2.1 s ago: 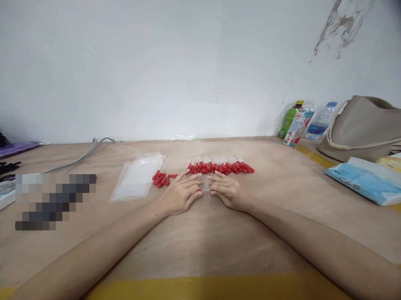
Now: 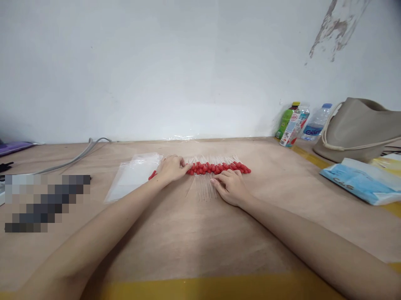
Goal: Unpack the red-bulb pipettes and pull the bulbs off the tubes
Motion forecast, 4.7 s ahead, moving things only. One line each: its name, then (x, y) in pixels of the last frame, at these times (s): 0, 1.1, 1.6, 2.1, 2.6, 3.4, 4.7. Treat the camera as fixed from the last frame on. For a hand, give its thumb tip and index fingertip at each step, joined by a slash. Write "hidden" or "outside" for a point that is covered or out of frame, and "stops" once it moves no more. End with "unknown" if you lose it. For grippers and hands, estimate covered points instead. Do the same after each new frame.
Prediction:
red rubber bulb: (184, 171) (195, 186) (197, 188) (199, 192) (195, 191) (150, 167) hidden
clear glass pipette tube: (189, 162) (206, 186) (206, 188) (206, 192) (208, 191) (219, 177) hidden
left hand: (190, 164)/(184, 168) (193, 186)/(194, 186) (200, 191)/(203, 187) (200, 192)/(204, 190) (194, 191)/(196, 191) (158, 168)/(153, 167) (185, 162)/(182, 169)
right hand: (213, 180)/(214, 182) (210, 187)/(207, 185) (208, 191)/(204, 186) (208, 192)/(204, 194) (216, 190)/(210, 190) (225, 180)/(221, 178) (213, 184)/(214, 180)

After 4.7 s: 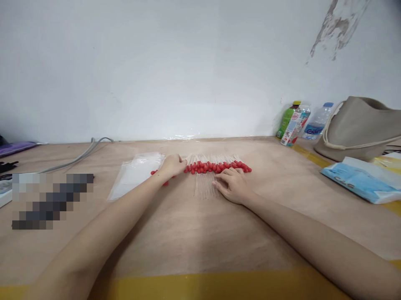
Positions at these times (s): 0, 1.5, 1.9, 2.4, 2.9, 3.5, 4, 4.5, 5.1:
red rubber bulb: (186, 170) (198, 190) (196, 191) (183, 183) (153, 166) hidden hidden hidden hidden
clear glass pipette tube: (190, 160) (206, 189) (206, 191) (214, 181) (216, 174) (196, 186) (196, 186) hidden hidden
red rubber bulb: hidden hidden hidden (186, 171) (186, 171) (186, 171) (187, 168) (194, 180) (198, 186)
clear glass pipette tube: hidden hidden hidden hidden hidden (191, 161) (192, 159) (208, 178) (206, 186)
left hand: (186, 161)/(183, 168) (200, 191)/(203, 188) (199, 193)/(202, 191) (183, 182)/(185, 179) (156, 166)/(153, 166) (167, 161)/(163, 165) (186, 165)/(182, 170) (190, 184)/(189, 183) (200, 188)/(203, 184)
right hand: (214, 182)/(215, 179) (207, 191)/(202, 191) (208, 193)/(204, 192) (220, 181)/(216, 178) (221, 178)/(218, 177) (208, 193)/(208, 181) (213, 180)/(211, 174) (212, 184)/(209, 167) (209, 189)/(203, 183)

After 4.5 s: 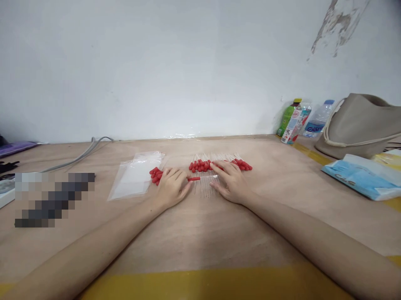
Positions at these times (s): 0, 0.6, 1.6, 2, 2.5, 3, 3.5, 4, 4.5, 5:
red rubber bulb: (194, 178) (199, 185) (199, 188) (198, 191) (160, 159) (159, 167) hidden hidden hidden hidden
clear glass pipette tube: (209, 177) (207, 184) (207, 188) (207, 191) (211, 171) (198, 174) hidden hidden hidden hidden
red rubber bulb: hidden hidden hidden hidden (189, 167) (189, 167) (189, 167) (189, 167) (184, 158) (192, 182)
clear glass pipette tube: hidden hidden hidden hidden hidden hidden (192, 157) (192, 157) (191, 153) (206, 185)
left hand: (191, 182)/(189, 182) (201, 186)/(204, 182) (199, 189)/(202, 190) (198, 192)/(199, 192) (161, 161)/(164, 158) (160, 164)/(163, 170) (158, 161)/(161, 163) (189, 163)/(181, 165) (182, 160)/(180, 162) (186, 184)/(187, 187)
right hand: (212, 183)/(209, 166) (209, 187)/(204, 182) (211, 190)/(207, 191) (213, 191)/(208, 192) (217, 177)/(212, 172) (202, 174)/(198, 175) (182, 192)/(192, 185) (188, 186)/(194, 175) (217, 175)/(215, 167) (209, 189)/(205, 181)

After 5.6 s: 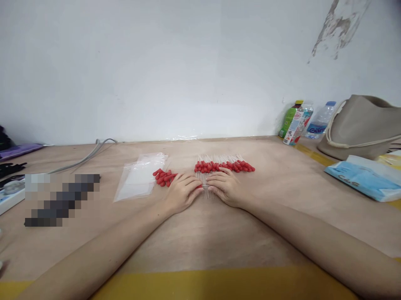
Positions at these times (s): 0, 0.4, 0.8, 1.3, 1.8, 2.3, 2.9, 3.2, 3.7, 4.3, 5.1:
red rubber bulb: (202, 187) (203, 189) (201, 191) (188, 187) (163, 161) (161, 170) hidden hidden hidden hidden hidden
clear glass pipette tube: (209, 187) (209, 189) (208, 192) (220, 179) (210, 171) (196, 178) hidden hidden hidden hidden hidden
red rubber bulb: hidden hidden hidden hidden hidden hidden (194, 169) (194, 166) (189, 176) (198, 187) (202, 191)
clear glass pipette tube: hidden hidden hidden hidden hidden hidden hidden (198, 158) (200, 165) (211, 187) (209, 191)
left hand: (203, 189)/(203, 186) (203, 191)/(204, 190) (202, 192)/(201, 193) (190, 185)/(191, 187) (163, 163)/(163, 160) (162, 163)/(165, 169) (180, 168)/(179, 168) (196, 168)/(190, 170) (186, 180)/(185, 179) (198, 190)/(198, 183) (203, 191)/(206, 192)
right hand: (210, 188)/(206, 186) (209, 192)/(206, 192) (212, 193)/(210, 193) (225, 182)/(220, 180) (213, 174)/(209, 173) (197, 182)/(201, 183) (209, 183)/(212, 179) (223, 178)/(223, 178) (220, 181)/(221, 161) (211, 189)/(207, 186) (211, 193)/(207, 195)

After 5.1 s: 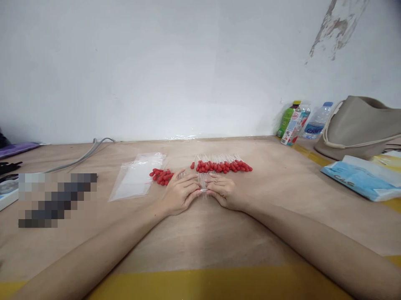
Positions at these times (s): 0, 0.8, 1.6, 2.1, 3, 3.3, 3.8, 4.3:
red rubber bulb: (199, 191) (153, 161) (154, 167) hidden hidden hidden hidden hidden
clear glass pipette tube: (207, 191) (208, 177) (199, 181) hidden hidden hidden hidden hidden
red rubber bulb: (192, 166) (192, 166) (192, 166) (191, 164) (191, 179) (196, 185) (201, 187) (199, 190)
clear glass pipette tube: (196, 157) (196, 157) (196, 157) (195, 156) (202, 174) (208, 186) (207, 187) (207, 190)
left hand: (200, 191)/(203, 192) (154, 164)/(152, 159) (157, 166)/(158, 166) (195, 166)/(188, 167) (187, 182)/(187, 183) (192, 187)/(191, 187) (202, 188)/(203, 187) (200, 190)/(201, 191)
right hand: (208, 192)/(204, 194) (210, 179)/(204, 177) (199, 179)/(199, 178) (220, 175)/(219, 179) (211, 186)/(208, 170) (209, 187)/(204, 181) (206, 190)/(201, 185) (209, 191)/(206, 192)

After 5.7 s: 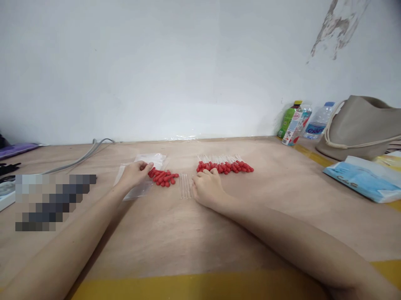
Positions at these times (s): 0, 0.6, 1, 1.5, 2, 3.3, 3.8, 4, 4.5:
red rubber bulb: hidden (199, 170) (201, 164) (199, 166) (197, 187) (201, 192) (188, 189) (182, 172) (152, 161)
clear glass pipette tube: hidden hidden hidden (206, 156) (210, 188) (208, 193) (222, 178) (211, 180) (199, 180)
left hand: (152, 164)/(149, 170) (185, 169)/(182, 170) (210, 162)/(201, 167) (197, 168)/(193, 171) (196, 188)/(192, 185) (200, 192)/(203, 195) (187, 188)/(190, 189) (179, 176)/(185, 172) (151, 163)/(148, 163)
right hand: (194, 185)/(195, 186) (207, 180)/(209, 176) (223, 173)/(223, 174) (222, 175)/(222, 165) (211, 189)/(207, 184) (211, 194)/(206, 195) (226, 183)/(221, 180) (217, 188)/(211, 183) (198, 180)/(198, 181)

